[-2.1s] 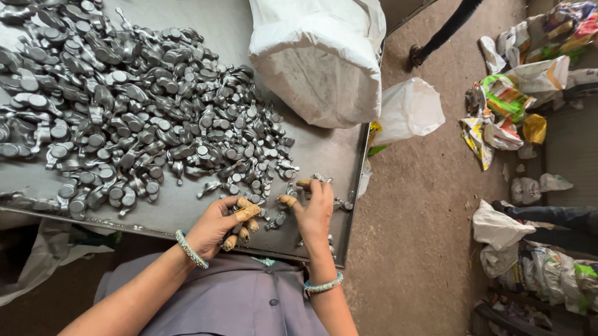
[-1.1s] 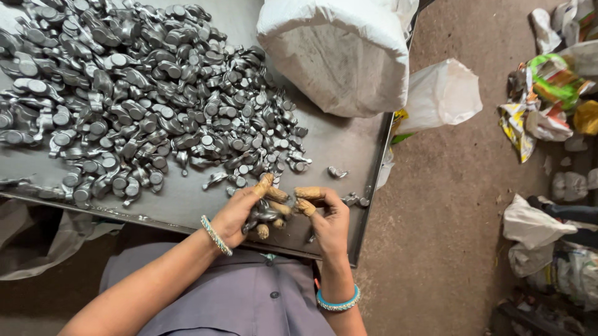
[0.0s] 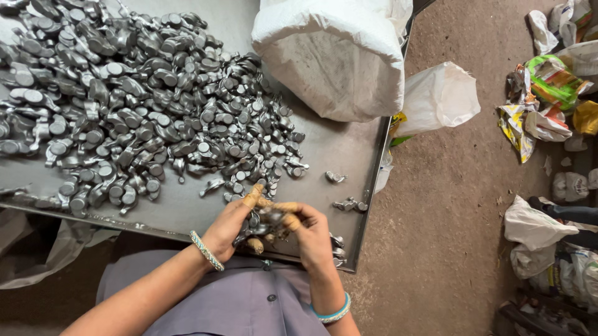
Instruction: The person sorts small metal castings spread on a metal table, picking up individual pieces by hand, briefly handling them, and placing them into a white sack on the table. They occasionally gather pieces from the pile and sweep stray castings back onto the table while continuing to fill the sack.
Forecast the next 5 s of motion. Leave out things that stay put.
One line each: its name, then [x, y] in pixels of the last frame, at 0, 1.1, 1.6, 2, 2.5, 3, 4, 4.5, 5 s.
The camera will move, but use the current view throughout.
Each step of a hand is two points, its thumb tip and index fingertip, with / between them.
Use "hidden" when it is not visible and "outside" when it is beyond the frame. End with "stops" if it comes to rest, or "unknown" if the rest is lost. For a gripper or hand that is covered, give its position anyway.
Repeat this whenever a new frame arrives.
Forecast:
handful of metal castings: hidden hidden hidden [252, 218] [261, 206] [253, 209] [253, 217] [253, 222] [253, 210]
left hand: [254, 194]/[270, 206] [263, 182]/[264, 161] [270, 200]/[279, 195] [261, 197]/[267, 199] [282, 208]/[285, 196] [275, 209]/[278, 198] [267, 221]/[268, 198] [263, 202]/[271, 205] [271, 223]/[271, 203]
right hand: [283, 216]/[279, 207] [311, 206]/[311, 198] [308, 207]/[299, 199] [293, 181]/[290, 163] [303, 206]/[305, 192] [311, 206]/[311, 196] [305, 204]/[312, 191] [285, 213]/[294, 198] [301, 211]/[300, 198]

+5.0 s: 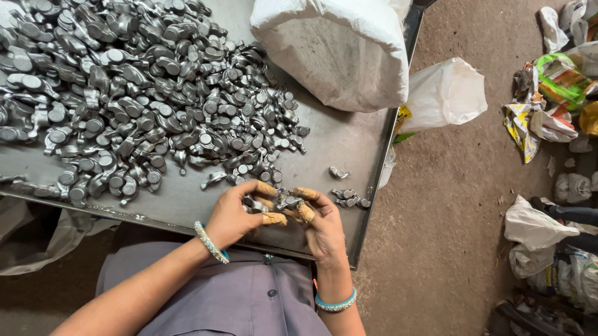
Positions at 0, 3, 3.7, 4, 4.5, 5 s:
small metal casting: hidden [275, 188] [253, 210] hidden hidden hidden
small metal casting: hidden hidden hidden hidden [289, 204] [274, 203]
left hand: [272, 217]/[272, 197] outside [233, 189]/[249, 197] [215, 196]/[203, 176] [239, 203]/[217, 182] [249, 184]/[248, 188]
right hand: [302, 206]/[302, 193] [280, 196]/[286, 182] [269, 209]/[267, 195] [254, 197]/[256, 177] [295, 206]/[294, 193] [283, 208]/[282, 194]

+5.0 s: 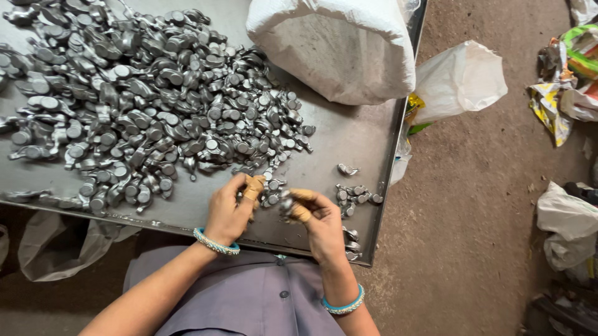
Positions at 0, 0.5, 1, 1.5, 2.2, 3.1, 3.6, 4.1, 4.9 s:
handful of metal castings: hidden [221, 192] [245, 196] [241, 200] [252, 199] [243, 196] [250, 197] [254, 198] [254, 220]
small metal casting: hidden hidden hidden hidden [293, 190] [294, 193] [310, 202] hidden hidden
left hand: [260, 185]/[260, 190] [243, 191]/[246, 180] [266, 194]/[268, 185] [241, 173]/[257, 178] [257, 192]/[274, 178] [238, 197]/[266, 175] [243, 196]/[271, 176] [245, 194]/[277, 169] [260, 188]/[271, 204]
right hand: [295, 207]/[293, 193] [270, 202]/[289, 180] [304, 208]/[306, 194] [281, 188]/[287, 168] [295, 209]/[305, 181] [293, 200]/[308, 187] [327, 203]/[314, 192] [263, 223]/[267, 197] [268, 216]/[273, 195]

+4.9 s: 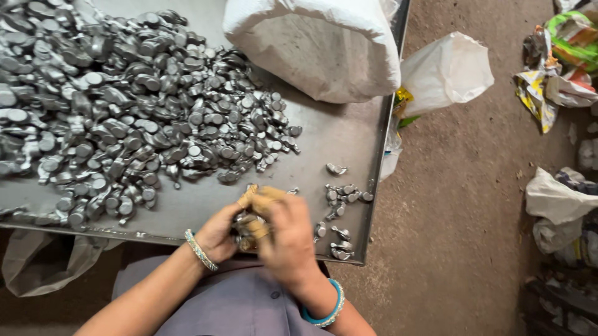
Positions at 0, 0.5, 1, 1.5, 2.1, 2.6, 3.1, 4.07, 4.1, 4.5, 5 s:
handful of metal castings: [245, 224] [306, 55] hidden hidden hidden hidden hidden hidden hidden hidden hidden
small metal casting: [293, 191] [292, 194] [292, 199] [266, 215] hidden hidden hidden hidden hidden hidden hidden
handful of metal castings: hidden hidden hidden hidden [207, 192] [241, 193] [244, 197] [248, 200] [246, 200] [250, 200] [242, 200]
left hand: [249, 191]/[261, 207] [278, 19]/[295, 26] [245, 176]/[259, 173] [248, 186]/[261, 188] [234, 200]/[222, 173] [261, 193]/[259, 181] [254, 190]/[261, 183] [247, 175]/[267, 181] [246, 176]/[265, 180] [249, 176]/[267, 178] [242, 174]/[261, 178]
right hand: [257, 222]/[262, 200] [281, 200]/[296, 188] [297, 203]/[291, 186] [275, 215]/[272, 195] [270, 167]/[271, 146] [302, 197]/[302, 182] [294, 193]/[286, 180] [291, 173]/[293, 155] [291, 173]/[293, 156] [304, 191]/[312, 178] [291, 214]/[289, 190]

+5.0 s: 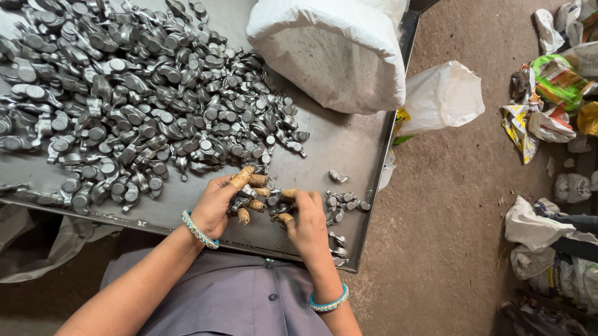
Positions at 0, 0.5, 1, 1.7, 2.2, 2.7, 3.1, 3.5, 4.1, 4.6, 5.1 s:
handful of metal castings: [242, 199] [245, 201] [237, 199] [236, 202] [250, 215] [326, 67] hidden hidden hidden hidden hidden
small metal casting: [284, 206] [308, 213] [270, 186] hidden hidden hidden hidden hidden hidden hidden hidden
small metal casting: hidden hidden hidden [300, 198] [264, 199] hidden hidden hidden hidden hidden hidden
small metal casting: hidden hidden hidden hidden hidden hidden [281, 197] [298, 197] [268, 198] hidden hidden
left hand: [244, 174]/[262, 180] [246, 177]/[262, 183] [239, 173]/[253, 177] [248, 186]/[257, 183] [254, 184]/[271, 192] [319, 28]/[330, 35] [302, 141]/[303, 123] [266, 187]/[273, 181] [247, 178]/[265, 187] [199, 186]/[174, 142] [242, 188]/[220, 161]
right hand: [288, 217]/[289, 193] [314, 213]/[309, 205] [275, 190]/[284, 178] [316, 190]/[306, 186] [282, 197]/[281, 191] [269, 219]/[268, 197] [286, 205]/[290, 192] [307, 200]/[296, 192] [280, 196]/[275, 186] [234, 163]/[232, 136] [286, 187]/[289, 172]

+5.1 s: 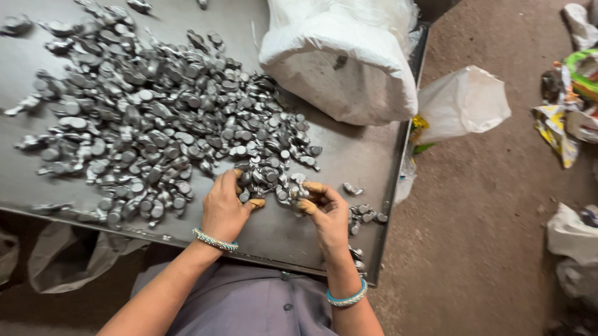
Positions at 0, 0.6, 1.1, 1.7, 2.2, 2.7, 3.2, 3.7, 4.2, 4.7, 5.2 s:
small metal casting: [298, 190] [313, 216] hidden hidden hidden hidden hidden hidden hidden hidden hidden
handful of metal castings: hidden [248, 199] [243, 223] [248, 226] [259, 217] [263, 219] [226, 201] [242, 206] [254, 213] [255, 229] [242, 203]
small metal casting: hidden hidden hidden [305, 211] [292, 221] [303, 217] [368, 185] stops
small metal casting: hidden hidden hidden hidden hidden hidden hidden [308, 206] [315, 219] [270, 216] hidden
left hand: [260, 202]/[239, 176] [265, 197]/[260, 187] [250, 188]/[264, 205] [255, 189]/[271, 210] [279, 215]/[286, 210] [284, 221]/[291, 215] [244, 199]/[246, 190] [262, 207]/[263, 202] [274, 213]/[279, 214] [263, 196]/[279, 207] [268, 204]/[273, 190]
right hand: [301, 200]/[304, 185] [318, 217]/[311, 202] [306, 210]/[301, 193] [310, 217]/[315, 206] [307, 228]/[310, 214] [309, 225]/[316, 212] [302, 210]/[316, 195] [316, 207]/[315, 196] [328, 217]/[320, 207] [295, 205]/[295, 188] [307, 227]/[318, 210]

